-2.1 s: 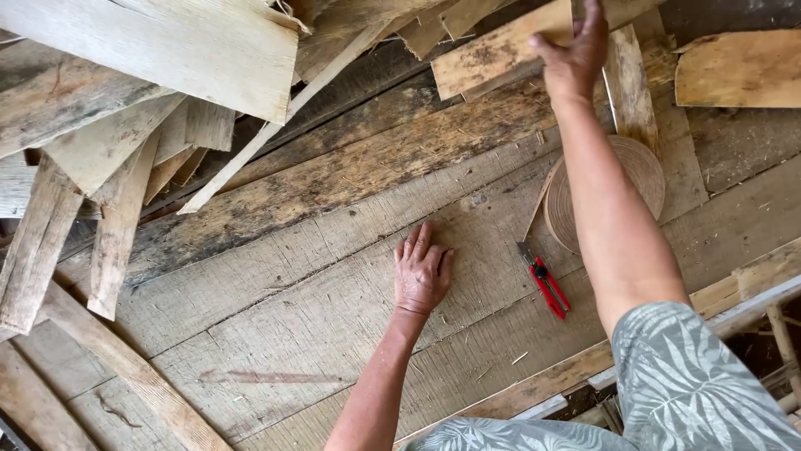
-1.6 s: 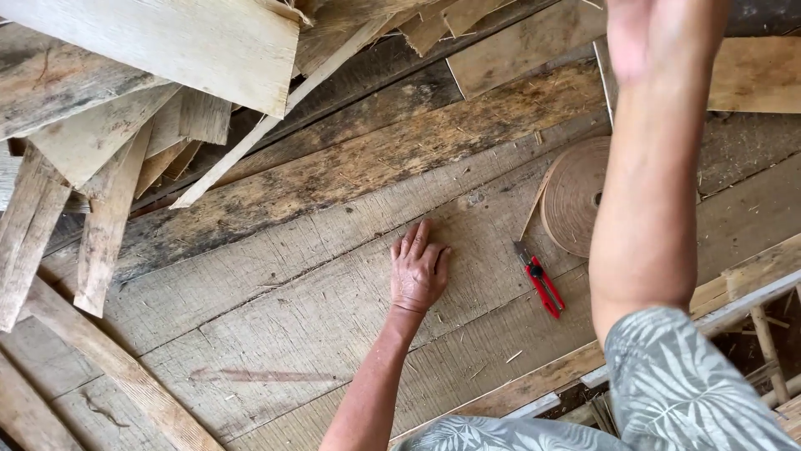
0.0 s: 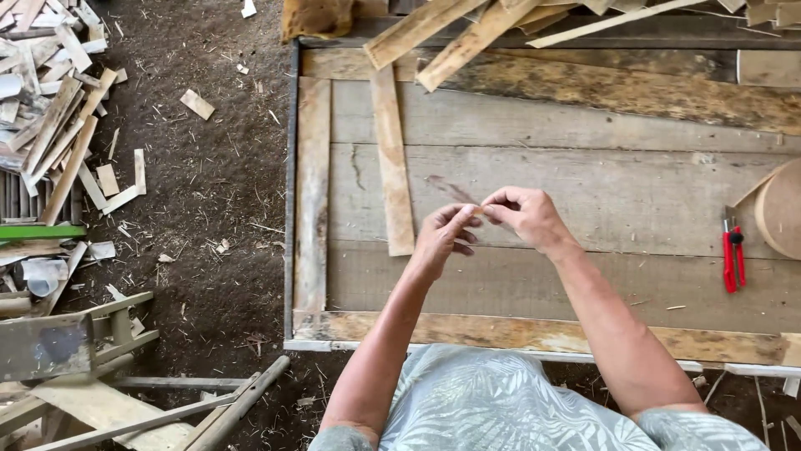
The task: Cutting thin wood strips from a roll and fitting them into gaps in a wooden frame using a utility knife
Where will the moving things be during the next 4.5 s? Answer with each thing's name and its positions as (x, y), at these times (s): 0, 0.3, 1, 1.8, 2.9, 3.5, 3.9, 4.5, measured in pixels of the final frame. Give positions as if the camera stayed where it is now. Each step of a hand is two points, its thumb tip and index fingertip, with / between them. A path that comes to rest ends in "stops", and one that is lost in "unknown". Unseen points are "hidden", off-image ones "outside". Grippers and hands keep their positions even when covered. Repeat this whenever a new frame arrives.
short brown tape strip: (478, 209) (385, 160) (310, 32) (312, 31) (290, 48) (298, 23) (297, 3) (293, 43)
left hand: (472, 204)/(478, 210) (383, 177)/(372, 163) (346, 60)/(309, 24) (338, 61)/(303, 24) (316, 60)/(291, 36) (313, 51)/(287, 26) (314, 55)/(276, 26) (313, 60)/(285, 37)
right hand: (487, 209)/(483, 208) (399, 152)/(396, 145) (322, 29)/(324, 19) (337, 16)/(332, 26) (306, 25)/(307, 31) (311, 16)/(317, 14) outside (307, 38)/(312, 17)

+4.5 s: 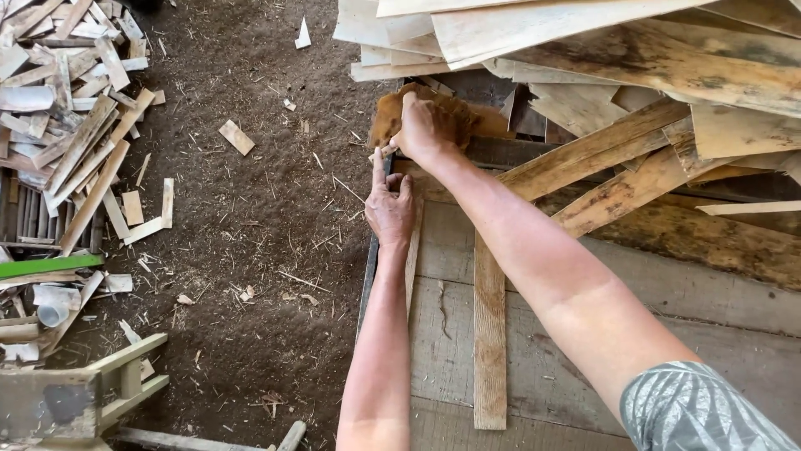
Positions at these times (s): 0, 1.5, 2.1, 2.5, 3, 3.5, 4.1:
short brown tape strip: (383, 152) (614, 419) outside outside outside outside outside
left hand: (407, 180)/(378, 150) (576, 383)/(573, 377) outside outside outside outside outside
right hand: (397, 141)/(408, 119) (594, 406)/(597, 412) outside outside outside outside outside

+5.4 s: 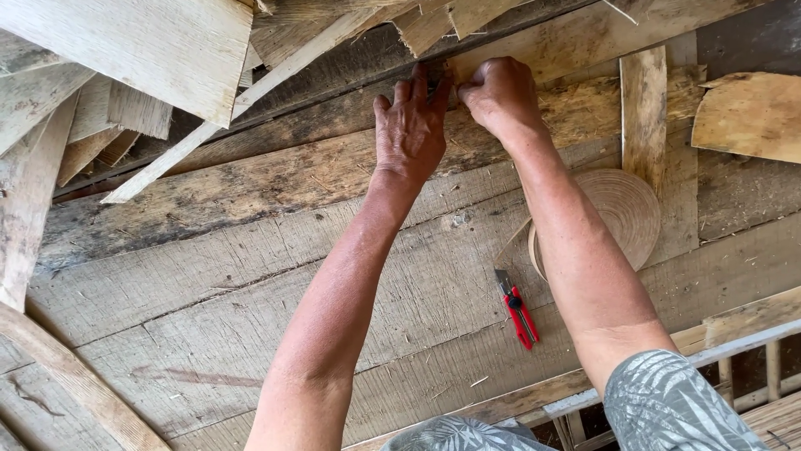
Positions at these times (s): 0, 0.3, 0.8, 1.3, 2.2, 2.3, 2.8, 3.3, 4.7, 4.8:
red utility knife: (517, 311) (517, 311) (517, 311) (517, 311) (517, 311) (517, 311) (514, 302) (528, 309) (529, 252) (530, 254)
left hand: (430, 112)/(449, 71) (429, 112)/(450, 68) (429, 109)/(444, 73) (432, 109)/(447, 63) (435, 112)/(444, 61) (434, 119)/(440, 73) (518, 247)/(513, 215) (502, 237)/(494, 232) (505, 227)/(500, 225) (506, 228)/(501, 225)
right hand: (457, 93)/(461, 103) (471, 94)/(468, 89) (465, 112)/(451, 70) (486, 139)/(456, 87) (482, 134)/(472, 113) (493, 143)/(497, 138) (518, 318)/(532, 296) (527, 324)/(538, 310) (546, 290)/(543, 259) (546, 294)/(543, 261)

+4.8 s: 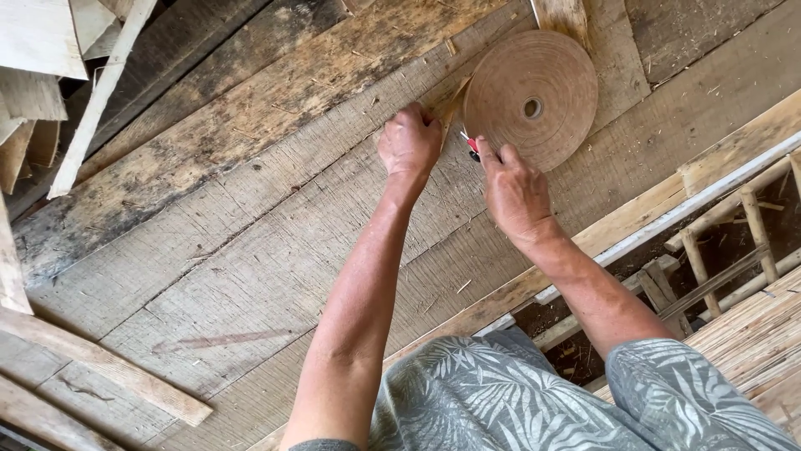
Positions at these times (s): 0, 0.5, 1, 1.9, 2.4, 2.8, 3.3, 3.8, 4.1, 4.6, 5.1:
short brown tape strip: hidden (451, 132) (440, 155) (415, 206) (353, 324) (180, 433) outside outside outside outside outside
red utility knife: (474, 148) (478, 177) (476, 198) stops
left hand: (439, 126)/(435, 125) (449, 135)/(446, 133) (461, 142)/(453, 141) (407, 200)/(407, 197) (339, 350)/(337, 343) outside outside outside outside outside outside
right hand: (492, 179)/(480, 147) (486, 197)/(492, 168) (484, 136)/(466, 90) (442, 204)/(431, 199) (368, 300)/(363, 304) (207, 392)/(207, 388) outside outside outside outside outside

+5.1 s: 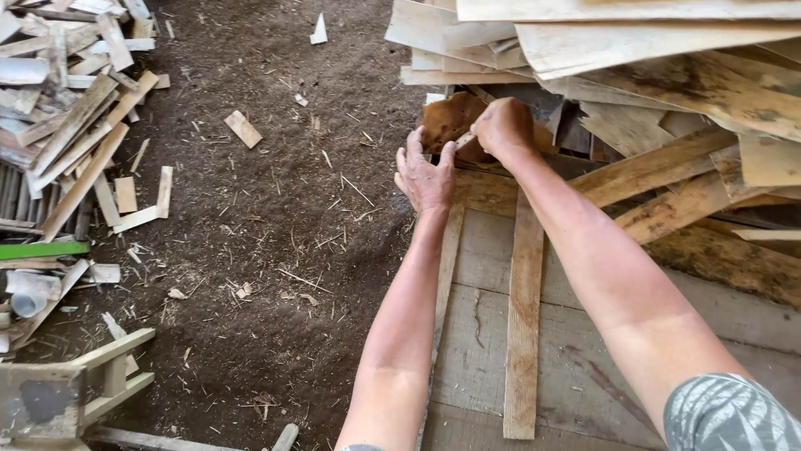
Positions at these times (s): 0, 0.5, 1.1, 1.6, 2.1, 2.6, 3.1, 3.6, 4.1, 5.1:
short brown tape strip: (464, 139) (447, 136) (451, 133) (589, 361) outside outside outside outside outside outside
left hand: (452, 146)/(422, 128) (442, 141)/(413, 129) (442, 141)/(411, 129) (459, 174)/(423, 160) outside outside outside outside outside outside
right hand: (484, 126)/(475, 131) (448, 131)/(449, 122) (473, 105)/(467, 113) (614, 361)/(616, 370) outside outside outside outside outside outside

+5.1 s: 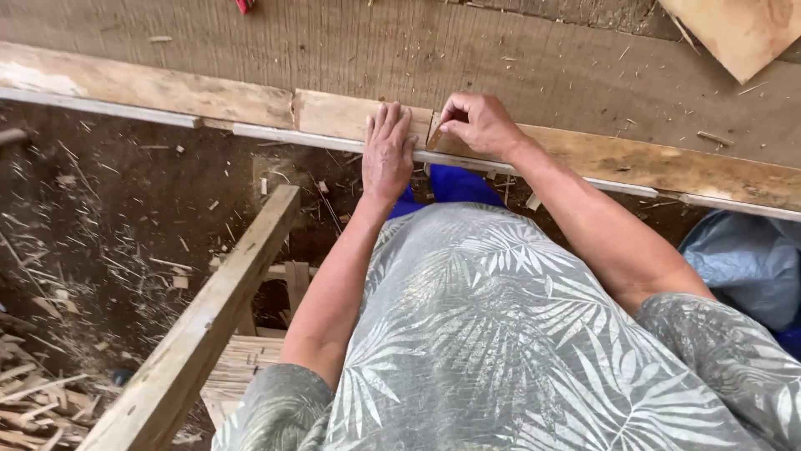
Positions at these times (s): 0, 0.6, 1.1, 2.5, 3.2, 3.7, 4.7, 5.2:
left hand: (417, 137)/(410, 109) (431, 145)/(410, 110) (431, 146)/(409, 111) (424, 143)/(408, 113) (416, 135)/(408, 113) (428, 123)/(398, 111) (436, 120)/(436, 111) (418, 139)/(430, 114)
right hand: (440, 130)/(441, 121) (435, 126)/(435, 120) (434, 124)/(434, 119) (437, 146)/(424, 125) (442, 147)/(431, 122) (442, 169)/(429, 152) (432, 190)/(425, 150) (436, 194)/(436, 150)

